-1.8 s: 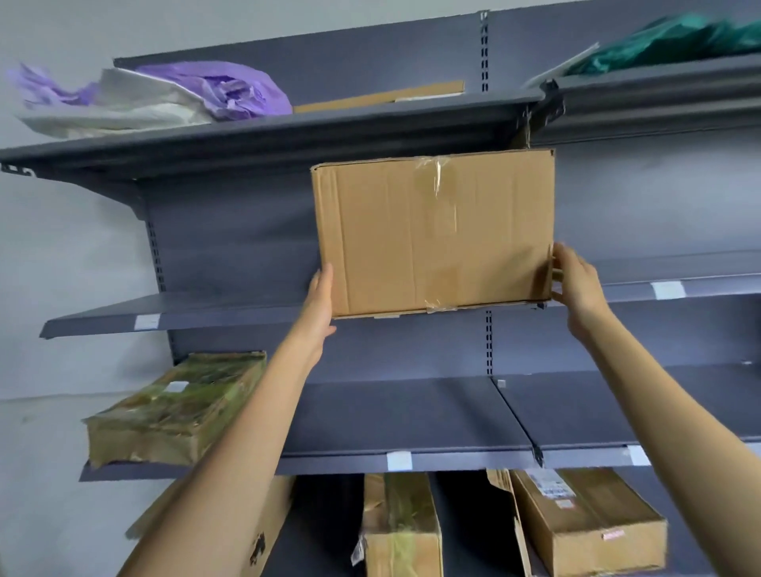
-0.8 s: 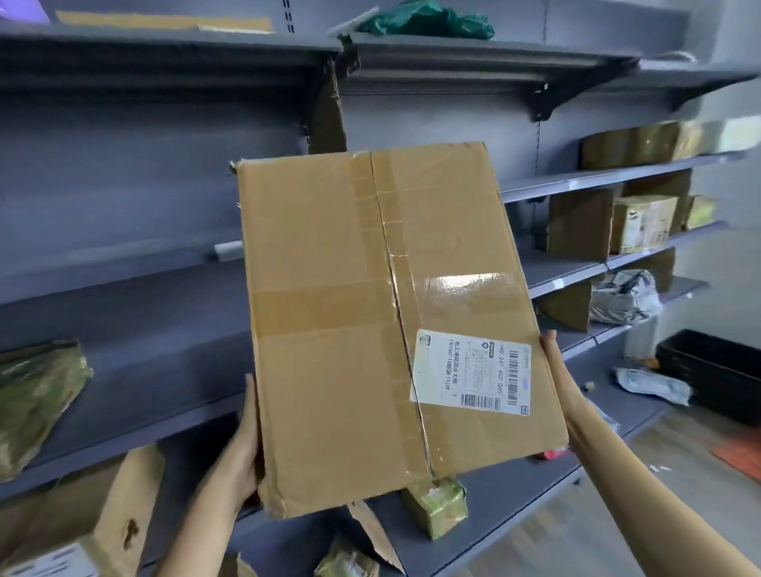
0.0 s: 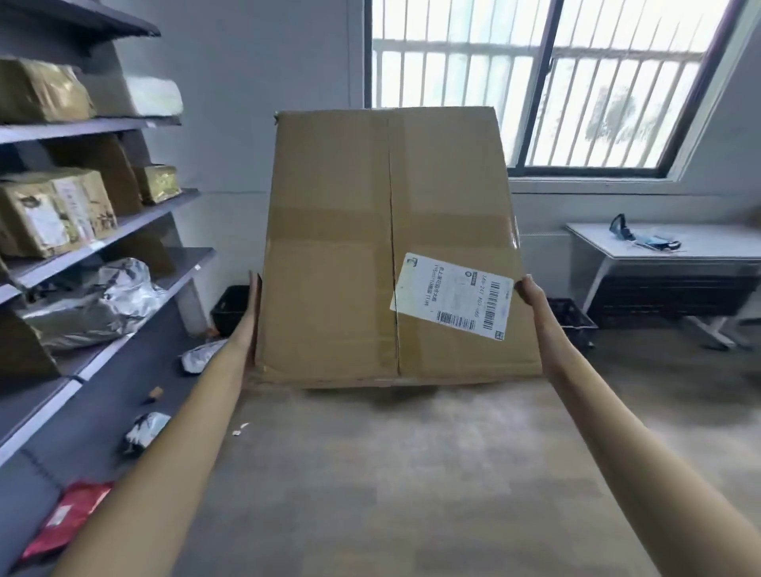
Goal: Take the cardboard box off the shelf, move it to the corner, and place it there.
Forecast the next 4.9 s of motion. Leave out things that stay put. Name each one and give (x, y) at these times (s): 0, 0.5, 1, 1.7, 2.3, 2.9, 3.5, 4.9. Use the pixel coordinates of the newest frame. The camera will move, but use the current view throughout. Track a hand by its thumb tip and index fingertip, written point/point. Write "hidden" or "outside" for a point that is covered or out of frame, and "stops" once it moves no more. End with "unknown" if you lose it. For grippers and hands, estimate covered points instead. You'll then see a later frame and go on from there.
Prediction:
large cardboard box with shipping label: (395, 250) (397, 254) (426, 290) (417, 280) (414, 293) (416, 287) stops
left hand: (259, 274)/(306, 294) (332, 238)/(343, 242) (394, 252)/(396, 252) (390, 251)/(390, 259) (395, 288)/(387, 284) (396, 279)/(388, 274) (376, 261)/(373, 267) outside
right hand: (518, 282)/(498, 285) (447, 240)/(432, 246) (457, 262)/(455, 268) (440, 251)/(437, 254) (433, 291)/(447, 294) (435, 284)/(439, 293) (400, 248)/(398, 254) outside

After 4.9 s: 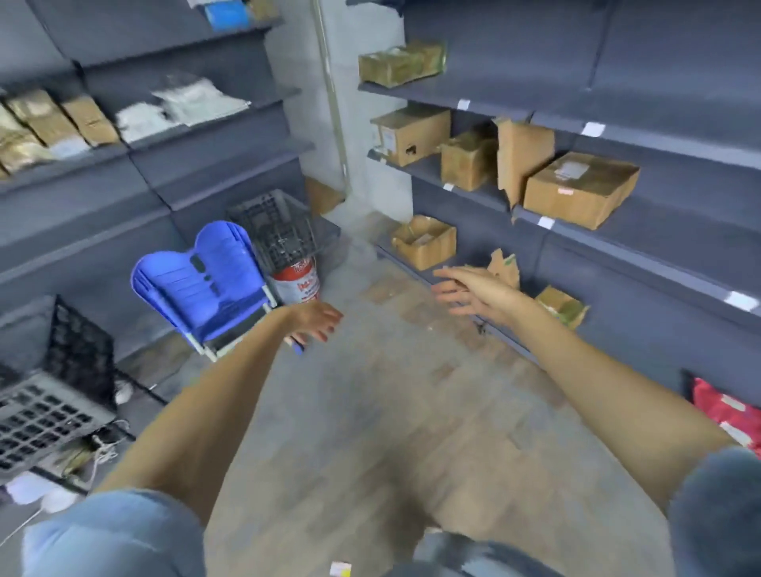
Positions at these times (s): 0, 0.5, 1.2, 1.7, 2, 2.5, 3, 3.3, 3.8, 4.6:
medium cardboard box with end labels: (411, 133) (411, 133) (411, 133) (411, 133) (396, 142) (391, 152) (384, 153) (382, 177) (416, 222) (620, 362)
left hand: (328, 323)/(337, 319) (299, 237)/(302, 246) (354, 151)/(356, 159) (362, 128)/(367, 131) (375, 119)/(378, 123) (363, 130)/(366, 142) (364, 139)/(367, 153) (363, 169)/(365, 175) (401, 207)/(397, 211) (690, 309)/(658, 315)
right hand: (441, 270)/(433, 275) (376, 211)/(373, 218) (390, 157)/(386, 163) (394, 128)/(400, 133) (393, 119)/(397, 124) (396, 134)/(393, 145) (381, 137)/(391, 144) (369, 158)/(387, 168) (379, 207)/(398, 213) (633, 362)/(627, 391)

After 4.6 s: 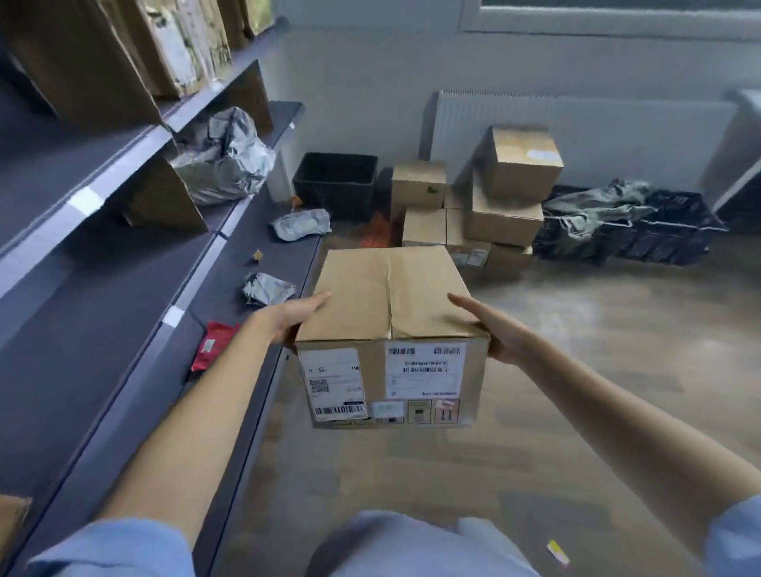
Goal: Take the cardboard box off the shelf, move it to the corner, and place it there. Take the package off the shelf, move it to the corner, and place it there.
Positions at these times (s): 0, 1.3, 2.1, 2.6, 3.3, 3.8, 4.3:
medium cardboard box with end labels: (390, 333) (430, 141) (451, 178) (465, 123) stops
left hand: (333, 290)/(342, 312) (410, 156)/(402, 164) (431, 206)/(424, 206) (432, 174)/(431, 170) (371, 80)/(363, 82) (274, 41)/(260, 39) outside
right hand: (445, 297)/(438, 310) (444, 162)/(451, 164) (455, 206)/(460, 200) (456, 156)/(462, 154) (397, 58)/(389, 61) (322, 30)/(312, 35) outside

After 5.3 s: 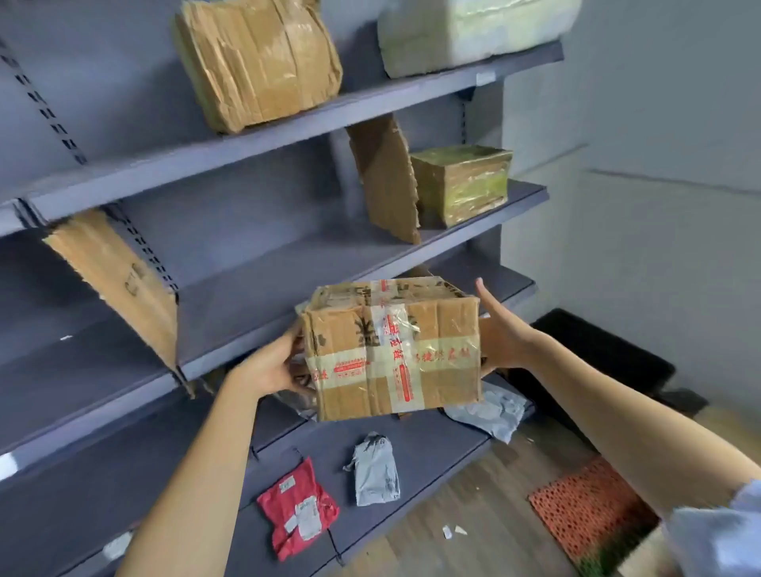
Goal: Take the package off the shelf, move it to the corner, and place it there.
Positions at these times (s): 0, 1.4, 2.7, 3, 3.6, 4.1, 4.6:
small carton with red-lettered white tape: (392, 349) outside outside outside outside outside outside
left hand: (305, 311)/(319, 346) outside outside outside outside outside outside
right hand: (472, 280)/(440, 323) outside outside outside outside outside outside

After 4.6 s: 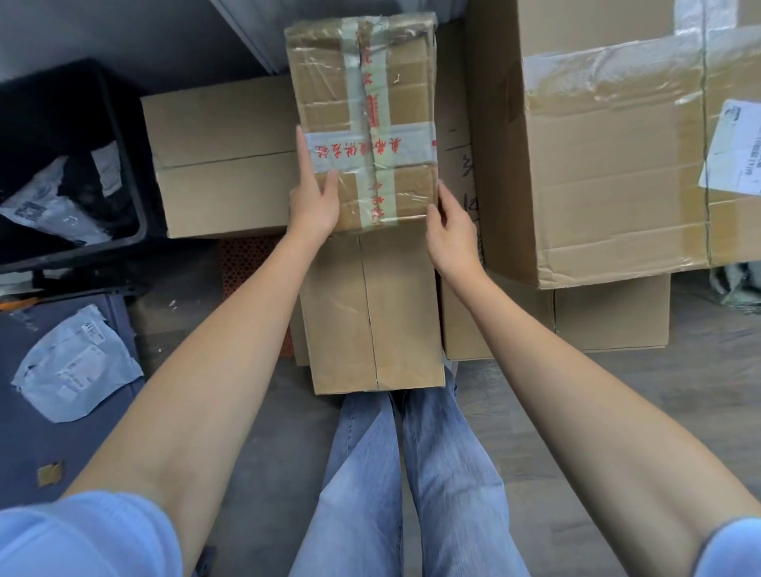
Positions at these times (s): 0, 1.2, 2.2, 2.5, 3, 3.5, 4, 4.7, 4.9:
left hand: (332, 169)/(295, 128) (154, 369)/(170, 330) unknown
right hand: (432, 205)/(438, 178) (279, 311)/(271, 257) unknown

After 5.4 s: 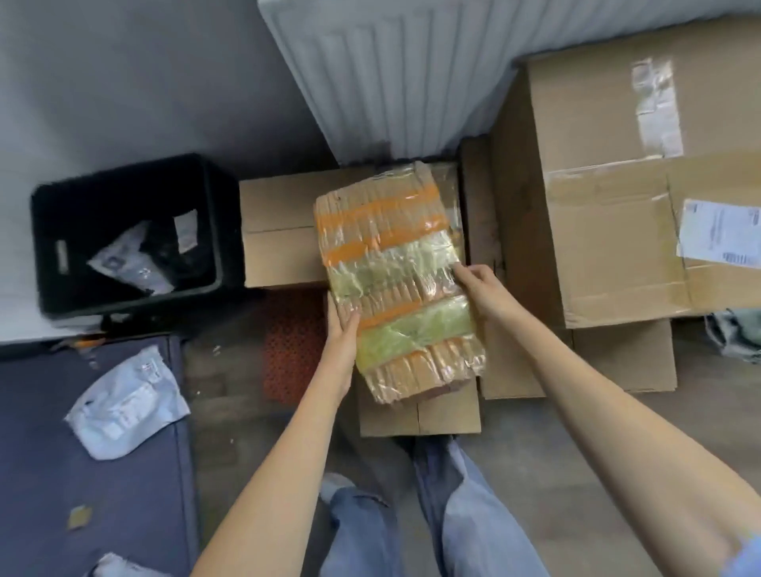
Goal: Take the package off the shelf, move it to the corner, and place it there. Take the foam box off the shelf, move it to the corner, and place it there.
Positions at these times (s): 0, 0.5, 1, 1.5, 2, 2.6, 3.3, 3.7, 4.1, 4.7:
package with orange and yellow tape: (398, 283) (394, 274) (398, 180) (367, 272) stops
small box wrapped in yellow-green tape: hidden hidden hidden hidden hidden hidden hidden (72, 297) (391, 399) (425, 344)
left hand: (355, 306)/(328, 289) (400, 314)/(397, 326) (431, 233)/(405, 242) (279, 317)/(284, 296) unknown
right hand: (450, 265)/(453, 277) (465, 295)/(510, 277) (472, 223)/(488, 187) (368, 282)/(367, 244) unknown

